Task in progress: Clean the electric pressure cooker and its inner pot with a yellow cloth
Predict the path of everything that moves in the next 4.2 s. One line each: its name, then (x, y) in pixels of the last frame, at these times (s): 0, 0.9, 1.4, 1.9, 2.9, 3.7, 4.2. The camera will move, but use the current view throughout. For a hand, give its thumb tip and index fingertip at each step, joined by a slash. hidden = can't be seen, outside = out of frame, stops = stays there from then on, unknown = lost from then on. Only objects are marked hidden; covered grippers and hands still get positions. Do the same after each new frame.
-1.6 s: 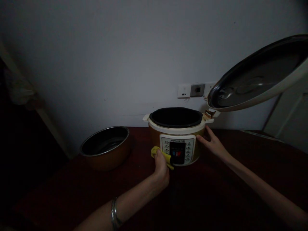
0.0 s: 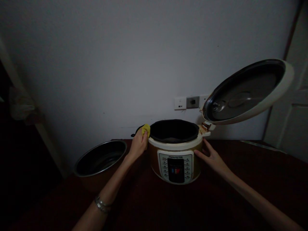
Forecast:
yellow cloth with black trim: (145, 131) (144, 131) (144, 135) (145, 139) (197, 163) (175, 196) (197, 214)
right hand: (195, 149)/(201, 137) (195, 148)/(201, 137) (195, 148)/(201, 136) (195, 148)/(200, 136) (195, 151)/(198, 135) (194, 150)/(198, 135) (208, 147)/(206, 141)

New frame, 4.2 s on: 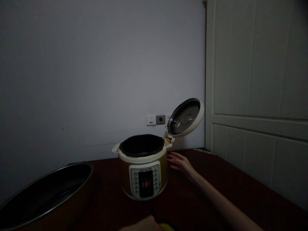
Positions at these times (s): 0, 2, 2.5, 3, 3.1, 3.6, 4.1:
white and brown hinged cooker lid: (186, 118) (164, 115) (143, 131) (139, 141) (140, 141) (140, 143) (140, 146)
left hand: outside (113, 142)/(121, 146) stops
right hand: (172, 158)/(171, 153) (171, 108)/(170, 111) (143, 117)/(144, 119) (136, 128)/(136, 126) (136, 128)/(136, 127) (136, 130)/(136, 127) (135, 133)/(136, 130)

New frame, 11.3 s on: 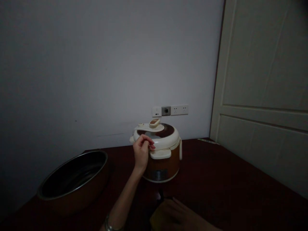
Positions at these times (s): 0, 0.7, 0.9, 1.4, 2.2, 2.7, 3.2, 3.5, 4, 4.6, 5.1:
yellow cloth with black trim: (161, 215) (195, 167) (191, 149) (187, 151) (186, 164) (182, 139) (182, 147) (177, 162) (175, 168) (141, 165) (142, 155)
left hand: (149, 142)/(151, 143) (165, 157)/(166, 150) (169, 158)/(167, 154) (169, 156)/(167, 156) (168, 158)/(168, 156) (126, 134)/(127, 132) (135, 141)/(136, 145) (136, 143)/(138, 144) unknown
right hand: outside/(159, 227) (196, 165)/(192, 161) (192, 150)/(190, 142) (184, 154)/(182, 152) (182, 161)/(182, 160) (180, 138)/(179, 131) (178, 152)/(179, 141) (176, 167)/(173, 157) (175, 174)/(166, 171) (136, 180)/(134, 172) (136, 167)/(132, 160)

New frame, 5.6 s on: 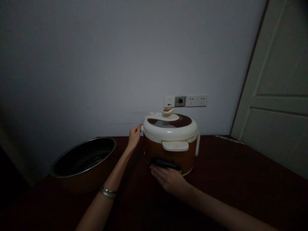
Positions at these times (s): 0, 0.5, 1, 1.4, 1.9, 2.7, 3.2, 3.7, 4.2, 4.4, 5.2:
yellow cloth with black trim: (165, 166) (165, 169) (177, 158) (187, 172) (195, 165) (192, 169) (193, 147) (189, 152) (194, 142) (191, 142) (176, 162)
left hand: (141, 126)/(145, 125) (141, 126)/(144, 125) (141, 126)/(143, 125) (140, 126)/(143, 125) (140, 126)/(142, 124) (140, 126)/(143, 124) (142, 123)/(141, 118) (166, 150)/(175, 146) (168, 152)/(177, 146) (166, 153)/(174, 145) (137, 130)/(139, 124)
right hand: (157, 176)/(151, 171) (158, 182)/(153, 177) (178, 169)/(167, 166) (188, 184)/(177, 181) (197, 158)/(197, 155) (194, 158)/(196, 161) (193, 148)/(193, 144) (188, 151)/(188, 148) (196, 141)/(195, 138) (192, 142)/(189, 139) (173, 175)/(159, 174)

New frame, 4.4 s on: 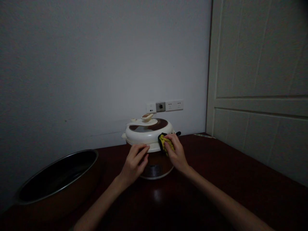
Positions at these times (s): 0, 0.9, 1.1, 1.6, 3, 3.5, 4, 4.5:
yellow cloth with black trim: (166, 142) (155, 163) (144, 170) (170, 174) hidden (165, 121) (168, 127) (163, 121)
left hand: (145, 156)/(151, 148) (118, 139)/(120, 133) (122, 132)/(120, 127) (116, 133)/(118, 125) (124, 132)/(125, 131) stops
right hand: (166, 142)/(164, 140) (153, 176)/(140, 177) (139, 183)/(129, 185) (166, 184)/(159, 185) (151, 118)/(152, 122) (165, 119)/(163, 119) (164, 129)/(161, 120) (163, 121)/(160, 119)

